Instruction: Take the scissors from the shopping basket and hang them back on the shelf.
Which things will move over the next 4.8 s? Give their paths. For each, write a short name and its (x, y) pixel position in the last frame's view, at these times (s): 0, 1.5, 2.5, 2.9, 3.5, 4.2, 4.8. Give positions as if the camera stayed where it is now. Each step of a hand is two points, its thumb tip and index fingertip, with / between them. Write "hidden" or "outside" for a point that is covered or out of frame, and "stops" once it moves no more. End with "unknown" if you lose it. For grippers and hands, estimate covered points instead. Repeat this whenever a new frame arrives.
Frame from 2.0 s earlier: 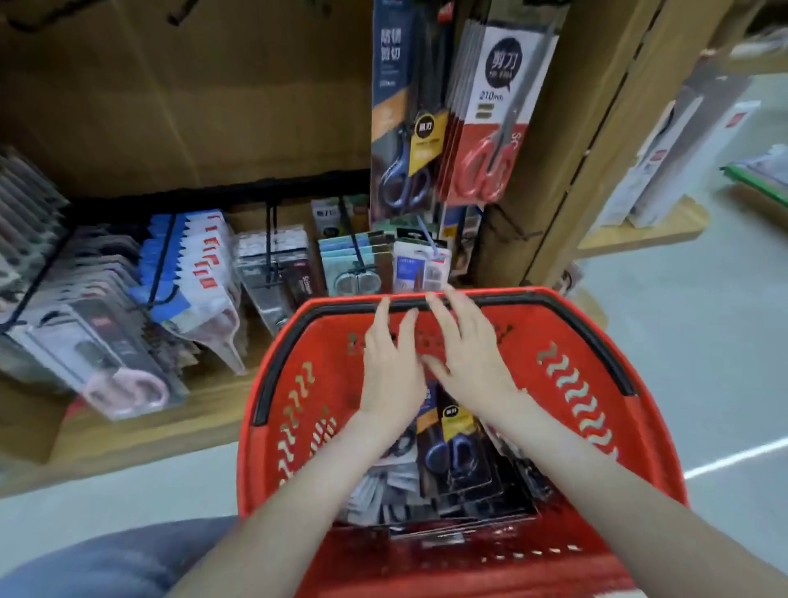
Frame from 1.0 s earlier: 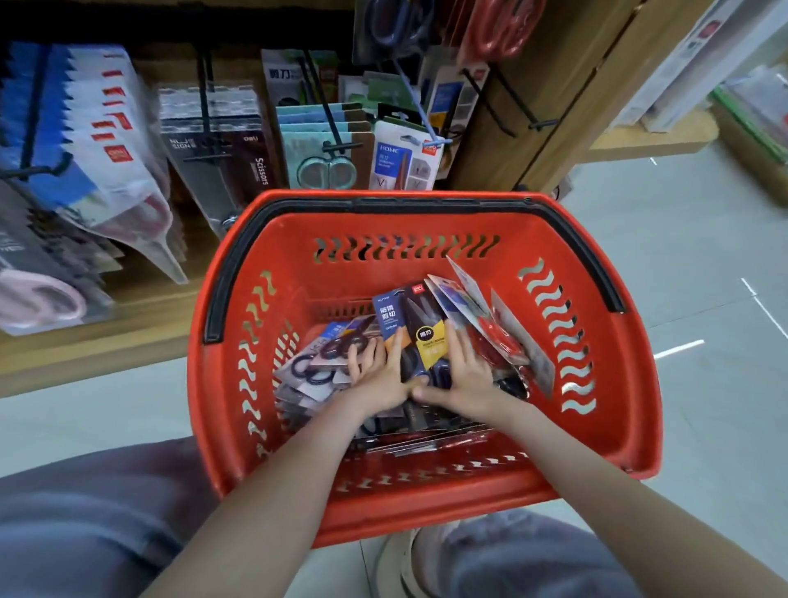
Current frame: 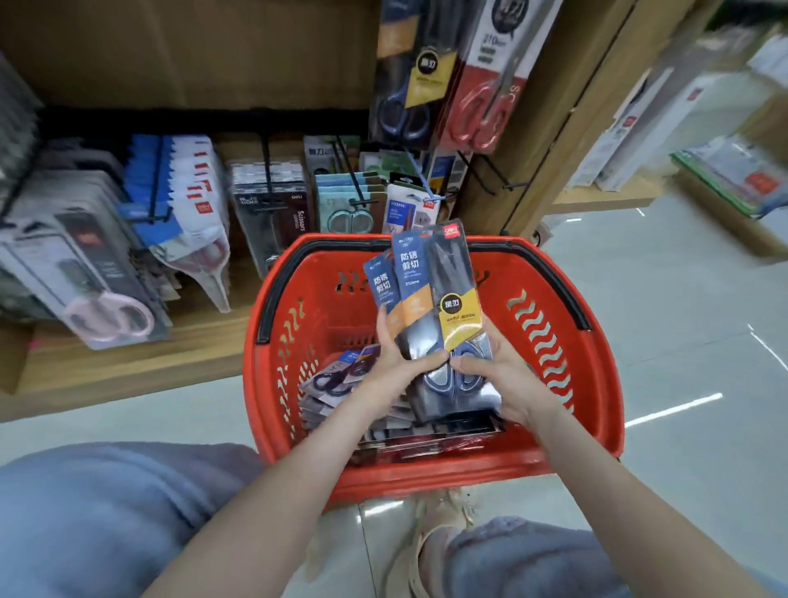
bunch of dark blue scissors packs: (440, 323) (443, 184) (447, 108) (449, 99) (442, 101) (418, 67) (423, 100)
left hand: (450, 355)/(382, 304) (433, 148)/(428, 149) (440, 79)/(431, 74) (447, 59)/(438, 45) (439, 46)/(433, 42) (402, 70)/outside (398, 239)/(394, 193)
right hand: (447, 369)/(452, 314) (441, 172)/(503, 84) (454, 88)/outside (454, 69)/outside (453, 50)/outside (410, 57)/outside (415, 241)/(436, 190)

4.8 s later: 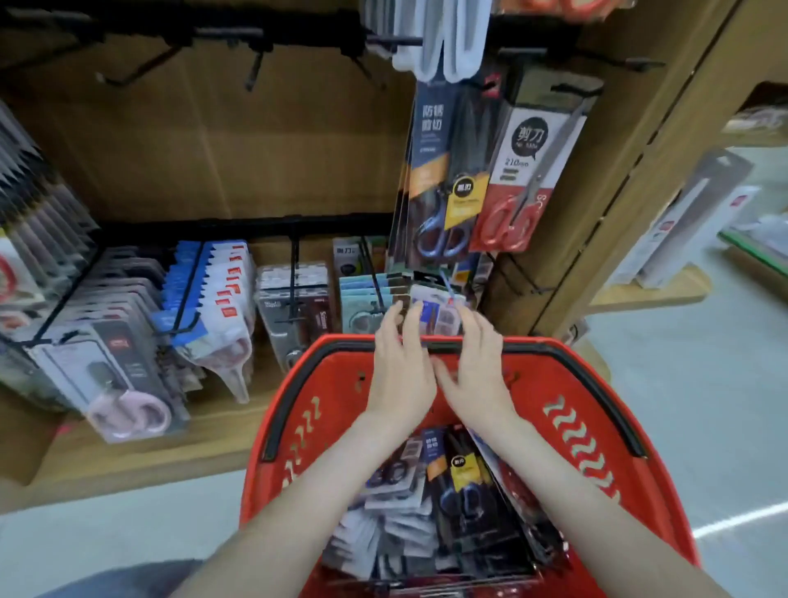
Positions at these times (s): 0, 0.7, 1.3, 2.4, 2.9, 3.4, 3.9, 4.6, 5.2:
dark blue scissors pack: (458, 481) (458, 481) (444, 476) (370, 453) (383, 464) (378, 458) (399, 313) (394, 225) (440, 234)
dark blue scissors pack: hidden hidden hidden (443, 473) (458, 507) (463, 454) (513, 307) (479, 203) (465, 99)
left hand: (417, 350)/(413, 303) (422, 495)/(423, 464) (412, 492)/(406, 465) (389, 441)/(377, 428) (400, 462)/(389, 445) (404, 432)/(387, 412) (423, 305)/(409, 279) (404, 237)/(398, 210) (446, 246)/(441, 217)
right hand: (436, 353)/(458, 302) (429, 524)/(445, 463) (435, 545)/(460, 463) (420, 493)/(457, 449) (455, 520)/(466, 437) (465, 467)/(467, 440) (522, 311)/(518, 296) (483, 195)/(482, 185) (501, 175)/(541, 152)

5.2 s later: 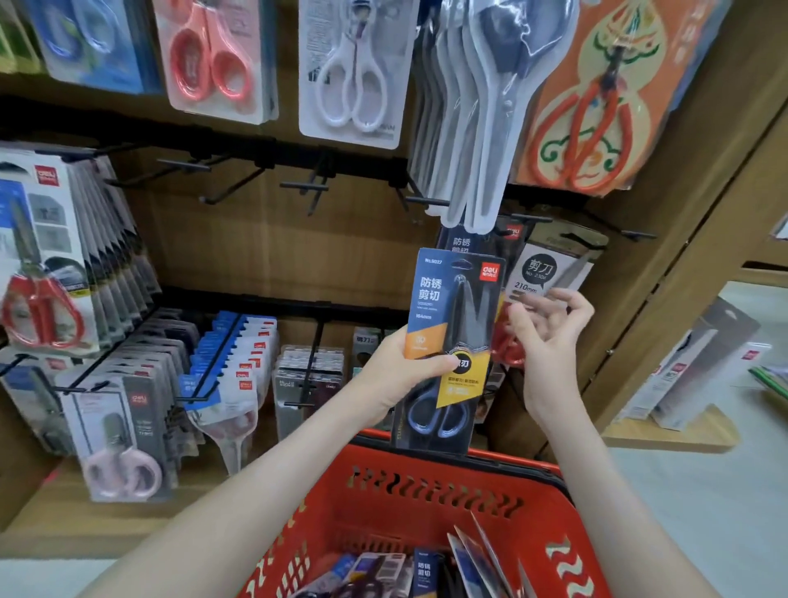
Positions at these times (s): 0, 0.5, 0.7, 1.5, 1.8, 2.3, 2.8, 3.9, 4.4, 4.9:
dark blue scissors pack: (448, 351) (493, 312) (481, 306) (465, 302) stops
white pack of red scissors: hidden hidden hidden hidden hidden (390, 572) (429, 575) (237, 526) (151, 413) outside
white pack of red scissors: hidden hidden hidden hidden hidden outside (484, 581) (352, 554) (270, 443) outside
left hand: (454, 360)/(453, 333) (503, 323)/(464, 241) (486, 318)/(468, 247) (454, 539)/(462, 478) (484, 588)/(490, 545) (440, 583)/(442, 549) outside/(413, 537) (230, 579)/(236, 466) (121, 400)/(154, 379) outside
right hand: (509, 306)/(546, 291) (502, 282)/(523, 222) (480, 280)/(507, 222) (491, 542)/(511, 496) outside/(500, 584) outside/(473, 570) outside/(491, 548) (346, 576)/(335, 533) (250, 459)/(275, 400) outside/(33, 313)

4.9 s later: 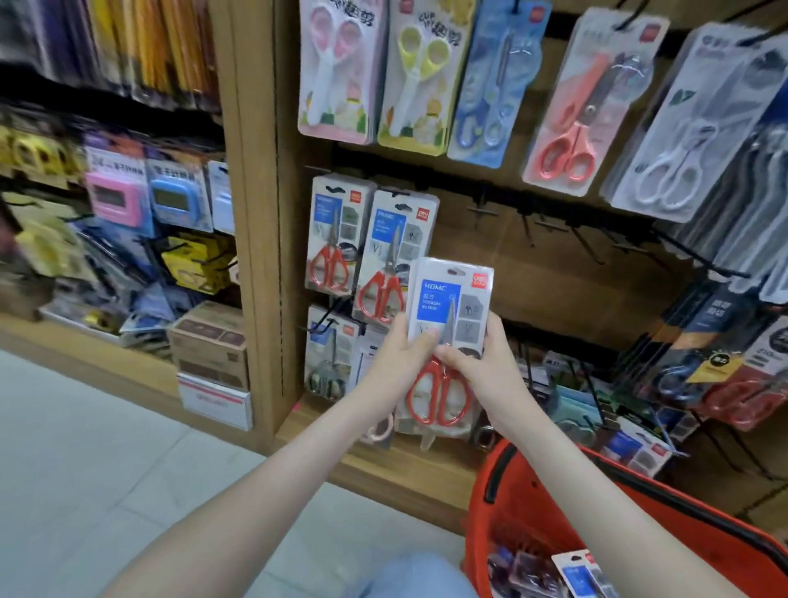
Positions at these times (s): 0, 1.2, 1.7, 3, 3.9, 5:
white pack of red scissors: (446, 345) (330, 246) (337, 241) hidden hidden (339, 191)
white pack of red scissors: (581, 577) (581, 577) (581, 577) (581, 577) outside (347, 278)
left hand: (441, 322)/(439, 310) (320, 229)/(308, 204) (324, 227)/(310, 192) (585, 576)/(581, 535) outside/(550, 582) (324, 250)/(315, 209)
right hand: (438, 349)/(460, 305) (332, 231)/(339, 184) (340, 235)/(346, 183) outside/(661, 568) outside/(638, 553) (358, 265)/(363, 210)

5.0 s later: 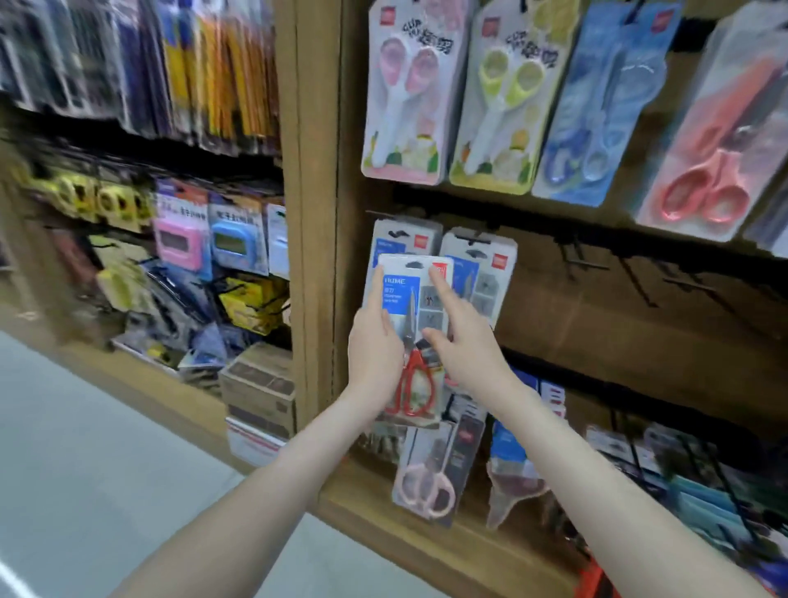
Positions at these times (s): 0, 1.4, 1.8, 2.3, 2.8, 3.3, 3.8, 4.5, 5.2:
white pack of red scissors: (410, 339) (393, 286) stops
white pack of red scissors: hidden hidden hidden hidden hidden outside outside (571, 485) (367, 332)
white pack of red scissors: hidden hidden outside outside outside outside outside (661, 515) (471, 334)
left hand: (385, 306)/(376, 258) outside/(734, 569) outside outside outside outside outside (552, 437)/(557, 431) (361, 305)/(361, 307)
right hand: (423, 324)/(432, 259) outside/(758, 579) outside outside outside outside outside (673, 518)/(653, 493) (485, 328)/(481, 325)

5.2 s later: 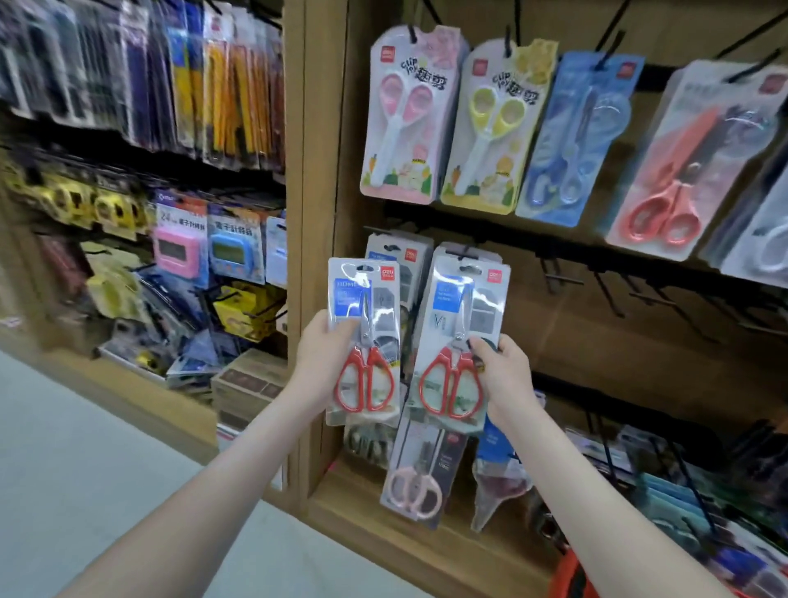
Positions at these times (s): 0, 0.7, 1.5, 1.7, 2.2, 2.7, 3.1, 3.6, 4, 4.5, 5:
white pack of red scissors: (364, 339) (382, 309) (384, 293) (385, 300) stops
white pack of red scissors: (459, 342) (456, 324) stops
left hand: (358, 313)/(358, 315) (369, 281)/(374, 286) (410, 313)/(399, 270) (549, 411)/(555, 373) outside outside outside outside outside outside (766, 443)/outside
right hand: (472, 336)/(469, 333) (462, 324)/(459, 316) (462, 346)/(481, 301) (563, 450)/(589, 402) outside outside outside outside outside outside outside

